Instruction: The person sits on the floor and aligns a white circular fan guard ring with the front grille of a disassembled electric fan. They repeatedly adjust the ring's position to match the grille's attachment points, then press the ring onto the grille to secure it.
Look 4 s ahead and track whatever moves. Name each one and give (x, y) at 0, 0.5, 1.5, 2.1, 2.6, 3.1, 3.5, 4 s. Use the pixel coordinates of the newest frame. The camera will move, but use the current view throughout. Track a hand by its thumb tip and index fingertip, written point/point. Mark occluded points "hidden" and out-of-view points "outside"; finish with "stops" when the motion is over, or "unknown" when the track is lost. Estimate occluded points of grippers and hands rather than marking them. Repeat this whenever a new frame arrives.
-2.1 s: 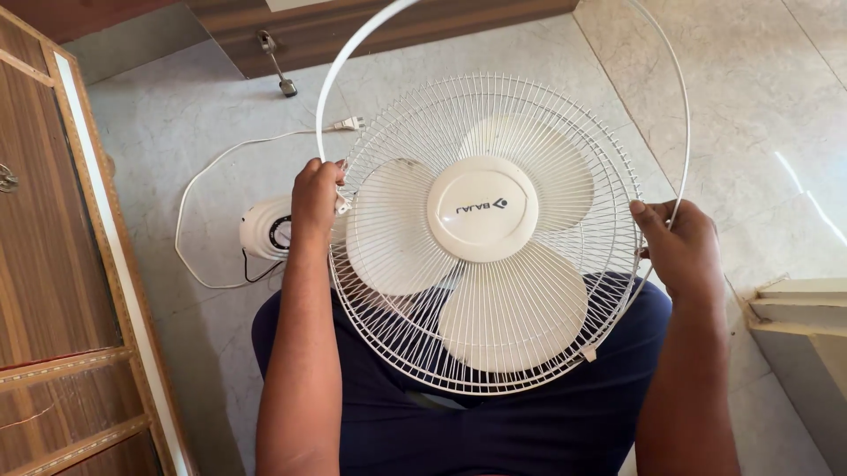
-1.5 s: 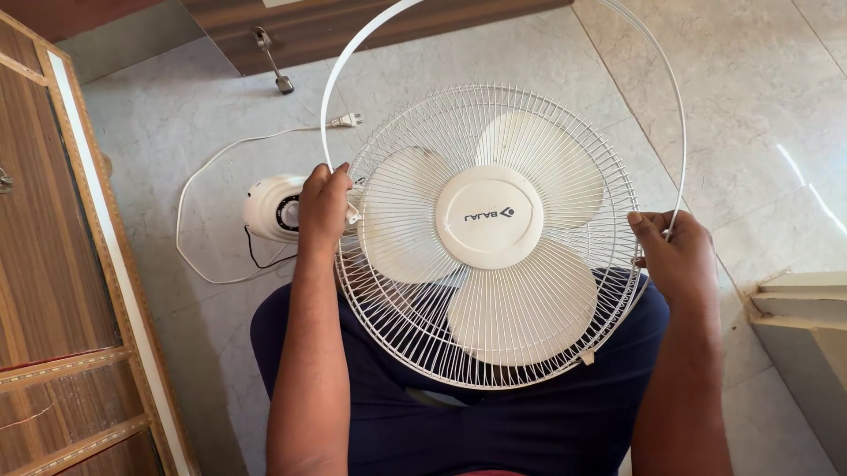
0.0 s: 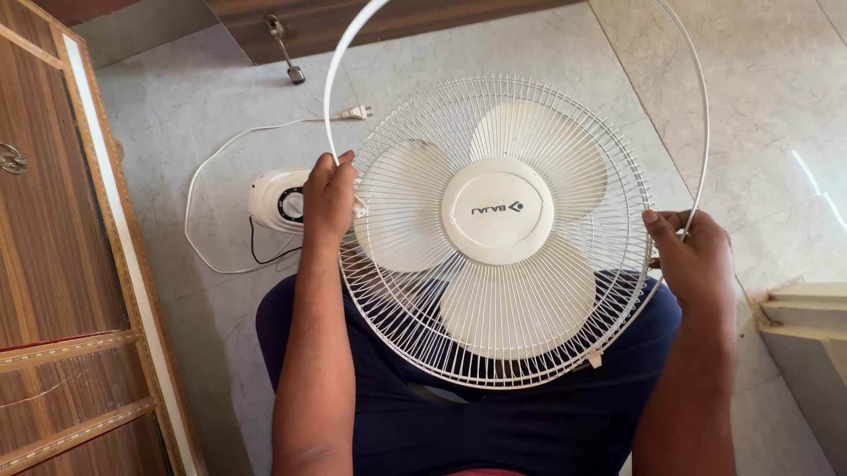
white circular fan guard ring: (516, 156) (511, 183) (465, 254) (481, 261) (476, 263) (482, 248) (483, 240) (494, 247)
left hand: (345, 167)/(347, 183) (333, 167)/(345, 171) (331, 287)/(333, 265) (348, 300)/(357, 279) (345, 293)/(350, 269) stops
right hand: (648, 212)/(657, 228) (659, 213)/(660, 225) (601, 348)/(585, 368) (552, 375)/(527, 378) (539, 401)/(522, 416) (645, 208)/(636, 209) (630, 181)/(618, 182) (656, 194)/(649, 199)

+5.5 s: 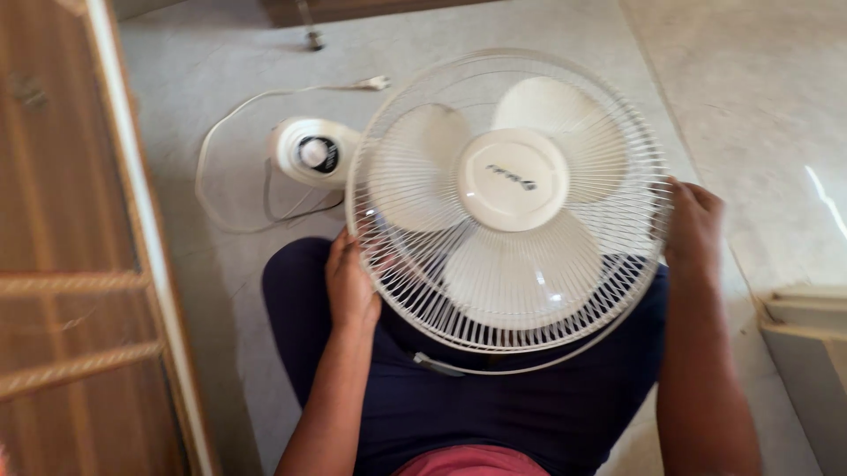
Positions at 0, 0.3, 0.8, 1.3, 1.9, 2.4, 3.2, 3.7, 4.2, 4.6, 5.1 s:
left hand: (350, 237)/(360, 218) (352, 233)/(366, 217) (350, 231)/(360, 210) (353, 237)/(362, 215) (365, 228)/(362, 210) (365, 224)/(364, 208) (368, 226)/(368, 207) (372, 225)/(366, 208) (369, 229)/(366, 212) stops
right hand: (673, 177)/(659, 185) (678, 177)/(665, 181) (678, 177)/(665, 185) (680, 180)/(667, 186) (673, 186)/(672, 228) (674, 192)/(655, 206) (668, 197)/(651, 205) (671, 208)/(652, 204) (668, 241)/(654, 217) (631, 303)/(629, 273) (623, 320)/(620, 290)

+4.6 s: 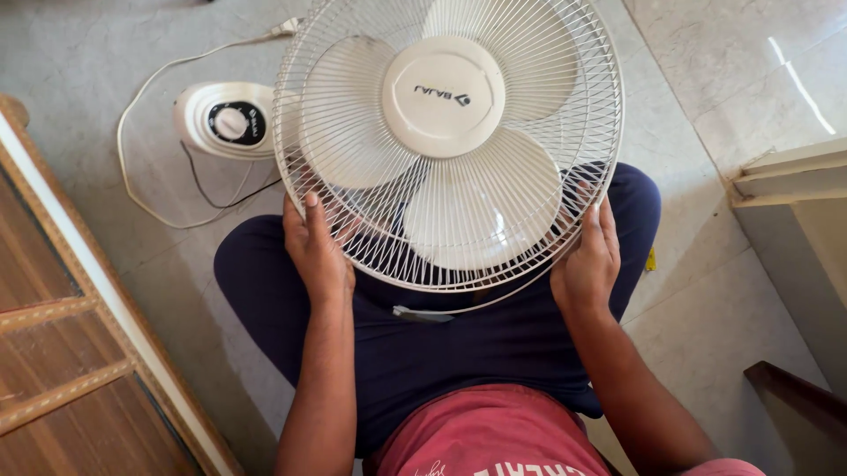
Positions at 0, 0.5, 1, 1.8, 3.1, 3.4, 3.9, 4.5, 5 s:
white circular fan guard ring: (449, 139) (446, 150) (449, 148) (452, 164) (451, 160) (448, 165) (450, 160) stops
right hand: (595, 210)/(591, 180) (590, 229)/(584, 199) (602, 218)/(600, 193) (615, 209)/(603, 188) (608, 216)/(600, 195) (598, 222)/(585, 207) (602, 219)/(583, 217) (604, 218)/(588, 211) (612, 213)/(596, 201)

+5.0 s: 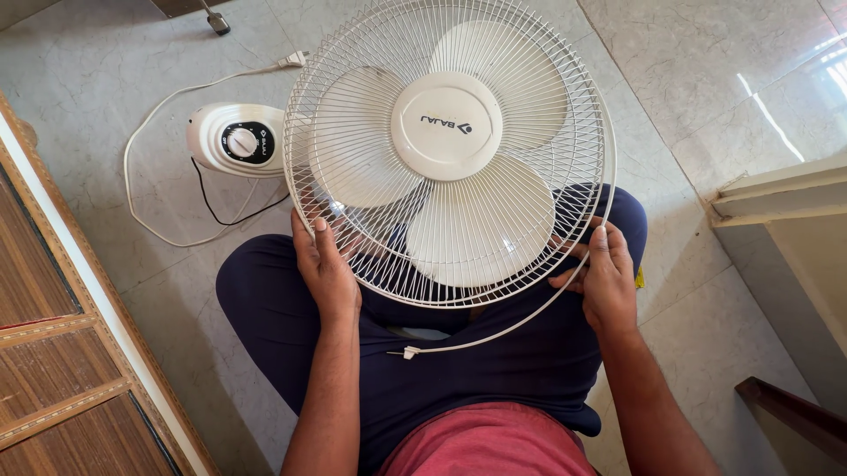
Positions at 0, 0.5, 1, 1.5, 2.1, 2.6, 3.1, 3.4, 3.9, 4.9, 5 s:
white circular fan guard ring: (451, 177) (454, 165) (449, 177) (449, 178) (443, 191) (447, 179) (449, 179) (453, 182) (463, 164) (468, 144) (463, 140)
white electric fan with wire grille: (446, 139) (444, 136) (441, 134) (443, 137) (448, 141) (446, 142) (445, 139) (450, 137) (462, 133) (468, 125) (468, 120)
left hand: (317, 221)/(302, 199) (319, 223)/(305, 196) (317, 225)/(306, 199) (318, 223)/(307, 196) (320, 225)/(302, 201) (321, 227)/(304, 202) (321, 230)/(308, 205) (326, 225)/(307, 201) (328, 213)/(297, 184) (311, 51)/(309, 63) (313, 56)/(315, 66)
right hand: (603, 228)/(587, 218) (614, 213)/(596, 200) (607, 220)/(591, 210) (605, 228)/(588, 218) (587, 248)/(565, 245) (590, 254)/(560, 261) (587, 248)/(564, 253) (655, 157)/(646, 164) outside/(524, 33) outside/(539, 9) outside/(543, 4)

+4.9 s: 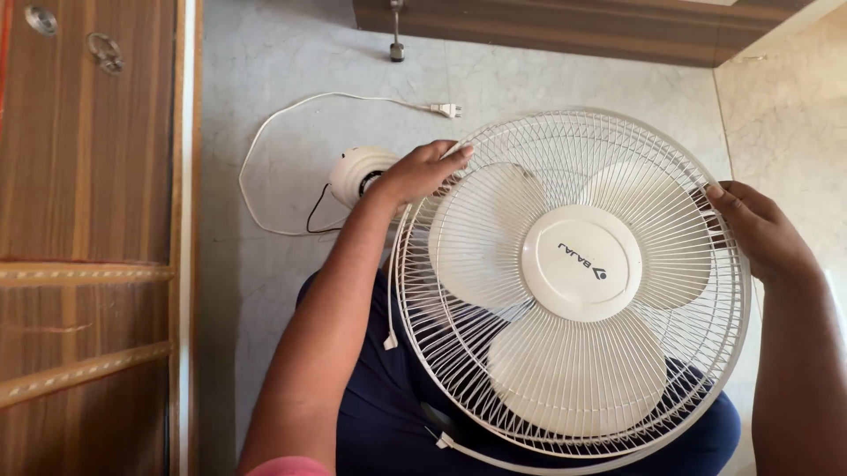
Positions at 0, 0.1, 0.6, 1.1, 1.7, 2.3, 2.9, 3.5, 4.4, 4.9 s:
white circular fan guard ring: (569, 288) (566, 281) (562, 271) (562, 275) (562, 279) (562, 283) (550, 306) (554, 308) (553, 312) (553, 305)
white electric fan with wire grille: (578, 271) (581, 267) (571, 288) (577, 297) (583, 296) (581, 298) (574, 304) (574, 306) (576, 297) (575, 297)
left hand: (473, 147)/(461, 144) (472, 152)/(464, 149) (473, 162)/(471, 153) (463, 161)/(462, 143) (453, 168)/(463, 144) (455, 171)/(465, 147) (457, 171)/(465, 161) (455, 172)/(467, 162) (450, 166)/(467, 168) (450, 167)/(467, 164)
right hand: (715, 187)/(702, 194) (726, 181)/(708, 190) (712, 182)/(698, 194) (693, 187)/(689, 176) (634, 187)/(646, 153) (559, 412)/(595, 292) (620, 317)/(660, 284) (717, 380)/(732, 364) (702, 360)/(729, 348) (760, 351)/(768, 336)

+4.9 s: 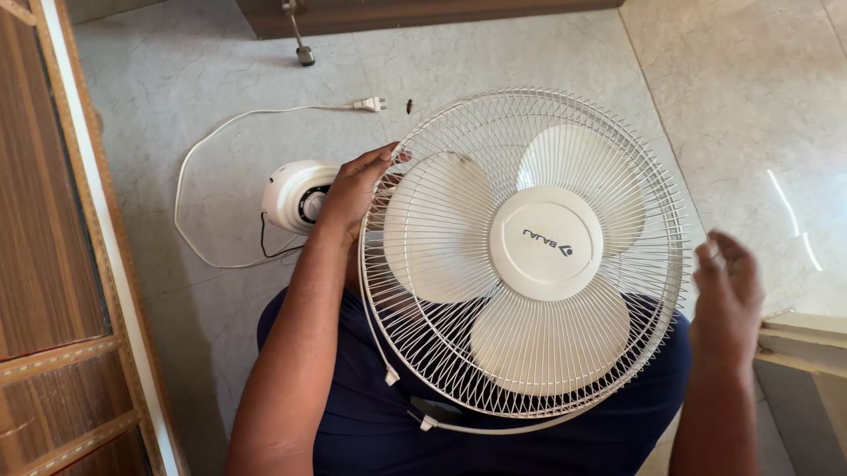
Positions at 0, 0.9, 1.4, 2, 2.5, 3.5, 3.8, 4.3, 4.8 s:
right hand: (707, 248)/(712, 233) (609, 107)/(601, 114) (605, 116)/(599, 119) (602, 107)/(607, 115) (599, 107)/(604, 118) (603, 103)/(607, 113) (601, 103)/(608, 116) (600, 117)/(607, 124) (602, 119)/(607, 130)

